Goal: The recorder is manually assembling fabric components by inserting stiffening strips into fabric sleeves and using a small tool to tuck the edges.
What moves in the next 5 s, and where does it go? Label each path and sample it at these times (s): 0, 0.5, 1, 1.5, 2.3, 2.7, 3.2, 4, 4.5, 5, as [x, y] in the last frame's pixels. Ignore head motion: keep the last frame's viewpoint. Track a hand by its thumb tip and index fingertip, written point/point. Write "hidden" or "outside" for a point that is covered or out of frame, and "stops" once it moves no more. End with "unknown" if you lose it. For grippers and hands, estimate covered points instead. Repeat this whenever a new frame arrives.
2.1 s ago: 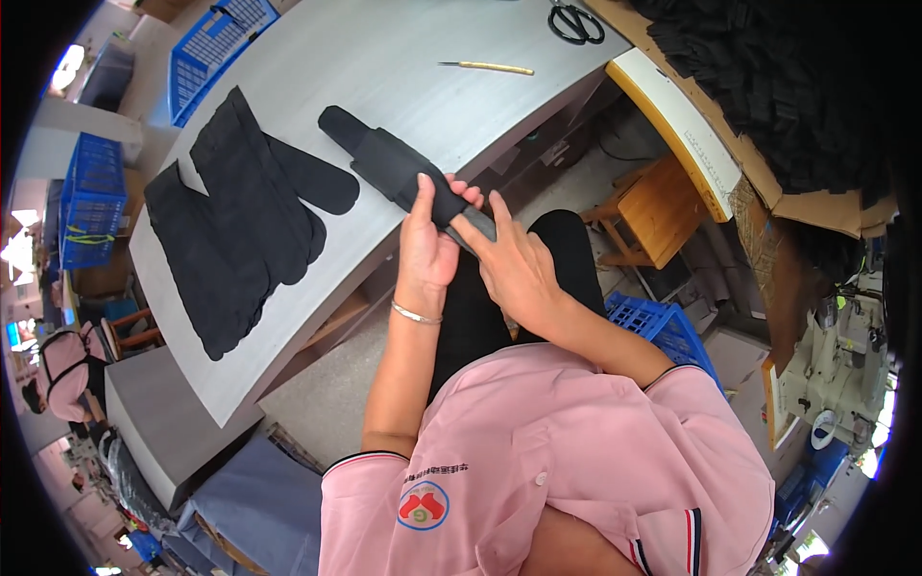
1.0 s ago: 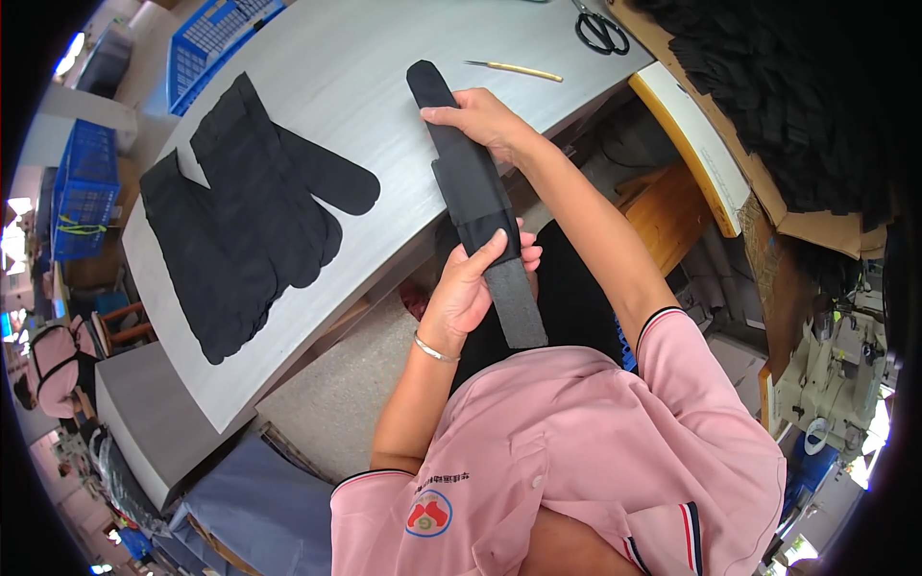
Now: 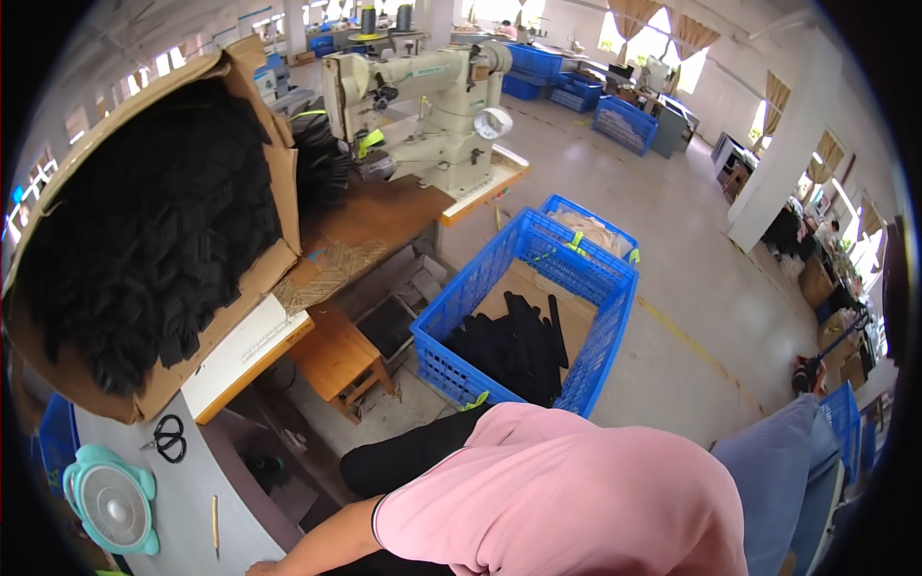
dark gray stiffening strip: hidden hidden hidden hidden hidden [400, 572] [394, 555] [374, 553] [394, 547] [384, 554]
left hand: outside outside outside outside outside/[335, 575] outside/[332, 571] outside/[331, 564] [338, 564]/[334, 555] outside/[337, 557] [330, 572]/[332, 558]
right hand: outside outside outside outside outside outside outside [374, 543]/[368, 537] [381, 542]/[396, 542] outside

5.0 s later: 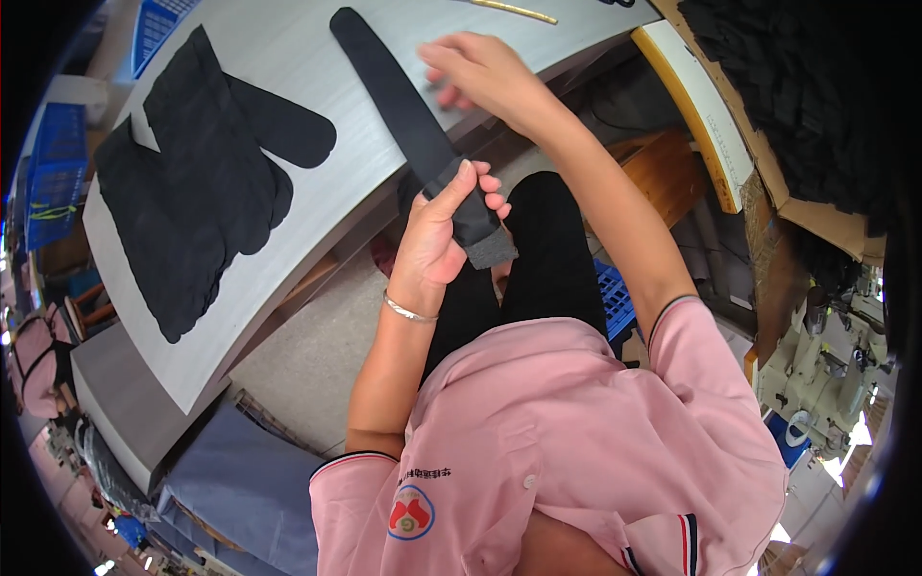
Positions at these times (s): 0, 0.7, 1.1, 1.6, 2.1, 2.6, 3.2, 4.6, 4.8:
black fabric sleeve: [415, 130] [412, 145] [415, 150] [416, 161] [389, 138] [376, 125] [383, 89] [466, 163] [520, 199]
left hand: [465, 164]/[480, 168] [470, 206]/[490, 215] [464, 206]/[493, 205] [462, 311]/[473, 303] [431, 224]/[423, 215] [432, 211]/[424, 198] [445, 180]/[418, 145] [383, 104]/[377, 91] [485, 160]/[472, 137]
right hand: [423, 56]/[428, 66] [349, 48]/[378, 57] [350, 47]/[376, 56] [352, 39]/[374, 51] [395, 126]/[420, 129] [455, 218]/[480, 235] [454, 206]/[469, 223] [560, 221]/[561, 196] [536, 193]/[553, 153]

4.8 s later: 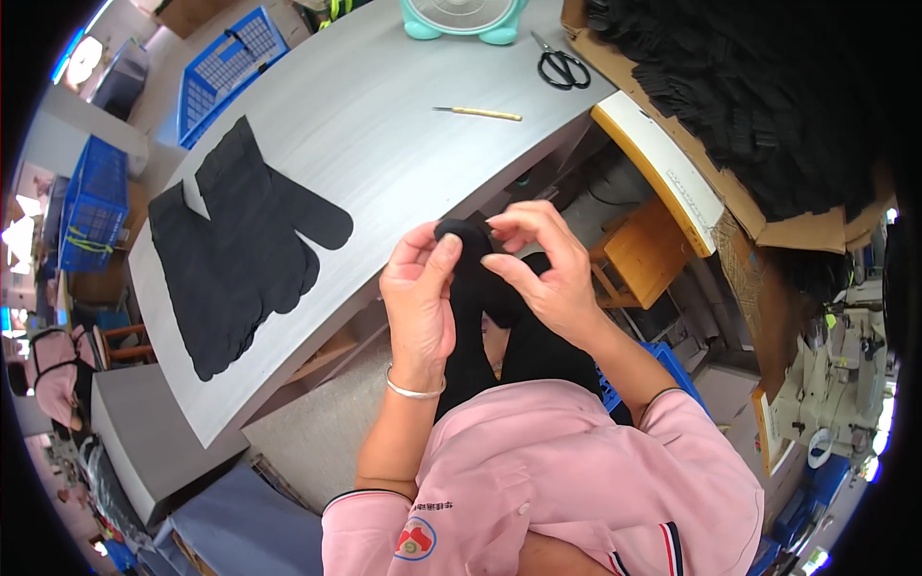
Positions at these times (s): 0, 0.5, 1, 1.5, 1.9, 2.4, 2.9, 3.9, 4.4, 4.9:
black fabric sleeve: [478, 266] [498, 304] [478, 255] [436, 254] [450, 255] [499, 292] [499, 305] [493, 304] [497, 289] [467, 300]
wooden-handled awl: [481, 112] [481, 112] [481, 112] [471, 123] [482, 157] [510, 257] [509, 269] [498, 252] hidden hidden
left hand: [449, 239]/[441, 224] [491, 283]/[480, 261] [463, 247]/[466, 220] [423, 231]/[417, 217] [433, 227]/[431, 206] [487, 270]/[487, 241] [489, 282]/[487, 253] [479, 268]/[479, 246] [470, 268]/[472, 222] [443, 266]/[445, 246]
right hand: [493, 262]/[501, 229] [507, 268]/[506, 263] [469, 209]/[463, 209] [466, 122]/[470, 104] [504, 198]/[488, 181] [533, 265]/[517, 240] [537, 278]/[515, 251] [508, 253]/[512, 246] [503, 269]/[498, 268] [511, 269]/[499, 239]

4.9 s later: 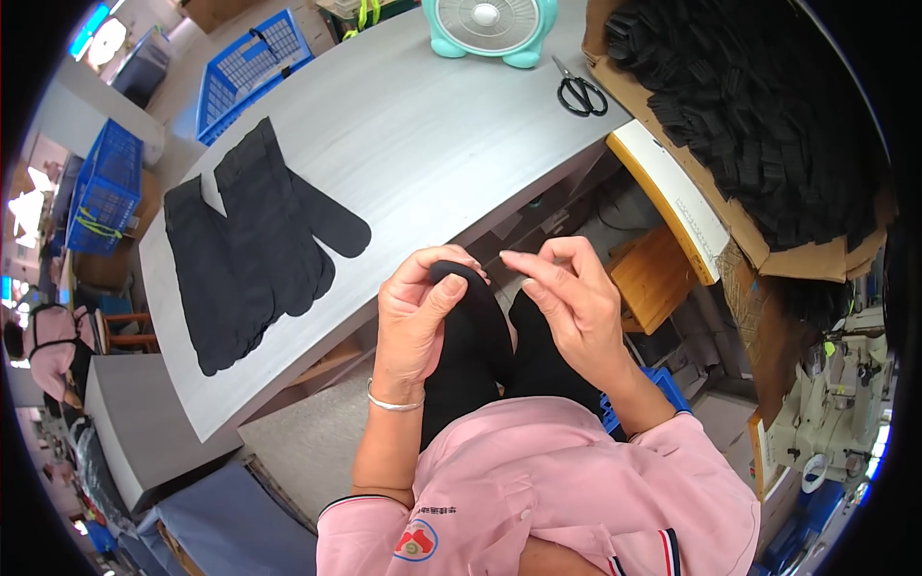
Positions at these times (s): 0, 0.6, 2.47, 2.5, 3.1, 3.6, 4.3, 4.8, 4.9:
black fabric sleeve: [483, 314] [480, 302] [445, 244] [450, 243] [621, 254] [678, 407] [718, 379] [683, 381] [681, 382]
wooden-handled awl: hidden [549, 269] [522, 323] [524, 325] hidden hidden hidden hidden hidden
left hand: [462, 280]/[465, 262] [463, 253]/[456, 244] [490, 311]/[481, 298] [494, 312]/[489, 301] [522, 355]/[521, 335] [472, 320]/[473, 309] [532, 328]/[534, 310] [557, 353]/[552, 337] [564, 360]/[556, 338]
right hand: [526, 288]/[517, 258] [499, 272]/[507, 253] [497, 340]/[502, 350] [497, 343]/[504, 351] [588, 296]/[599, 303] [639, 444]/[643, 442] [664, 368]/[655, 368] [679, 382]/[664, 388] [671, 388]/[661, 391]

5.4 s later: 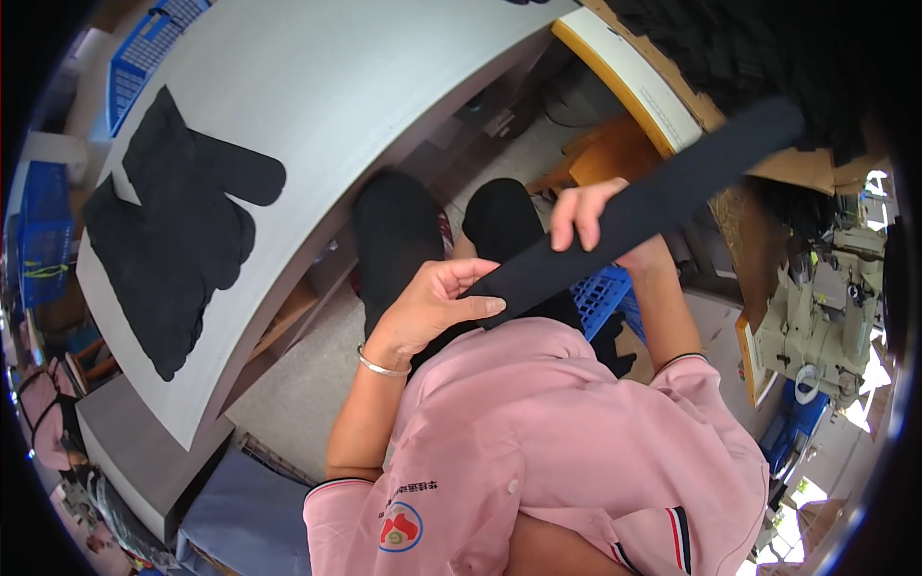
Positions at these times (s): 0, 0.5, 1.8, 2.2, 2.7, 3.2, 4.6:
black fabric sleeve: [641, 212] [293, 133] [341, 121] [358, 127] [369, 146] [364, 157] [344, 190]
wooden-handled awl: hidden [400, 48] [381, 40] stops
left hand: [499, 309]/[508, 275] [364, 194]/[364, 188] [394, 174]/[415, 174] [425, 180]/[444, 182] [434, 187]/[450, 187] [439, 201]/[454, 203] [408, 189]/[427, 180]
right hand: [605, 222]/[594, 246] [381, 46]/[362, 43] [462, 208]/[454, 199] [463, 202]/[456, 197] [471, 210]/[462, 202] [467, 216]/[454, 213] [471, 227]/[458, 222]

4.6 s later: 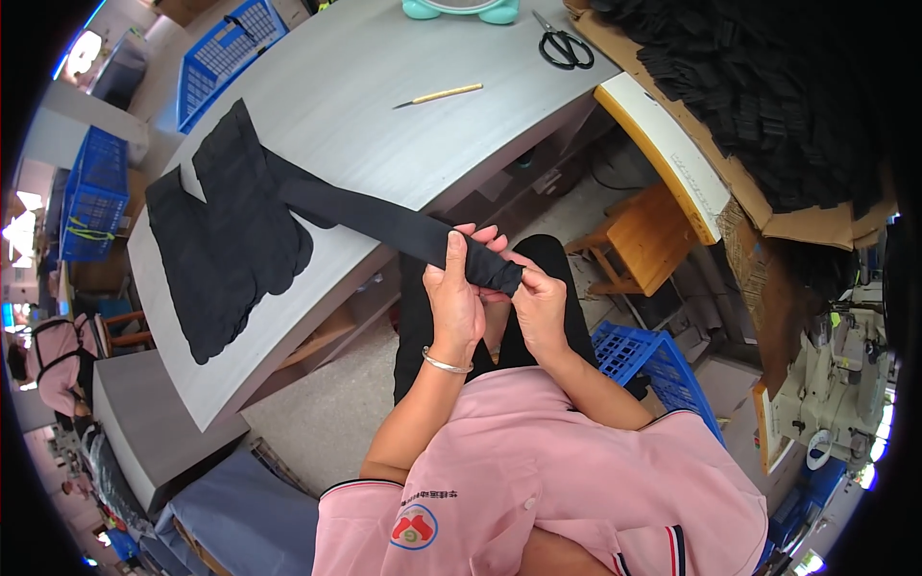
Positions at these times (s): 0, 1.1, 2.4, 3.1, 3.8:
black fabric sleeve: [396, 228] [331, 223] [650, 349] hidden hidden
black fabric sleeve: [292, 192] [292, 192] [292, 192] [342, 176] [367, 146]
left hand: [452, 234]/[470, 229] [340, 215]/[366, 204] [367, 212]/[356, 199] [351, 182]/[328, 169] [371, 154]/[337, 124]
right hand: [504, 275]/[494, 269] [537, 233]/[525, 219] [635, 404]/[636, 399] [592, 327]/[594, 312] [753, 207]/[749, 213]

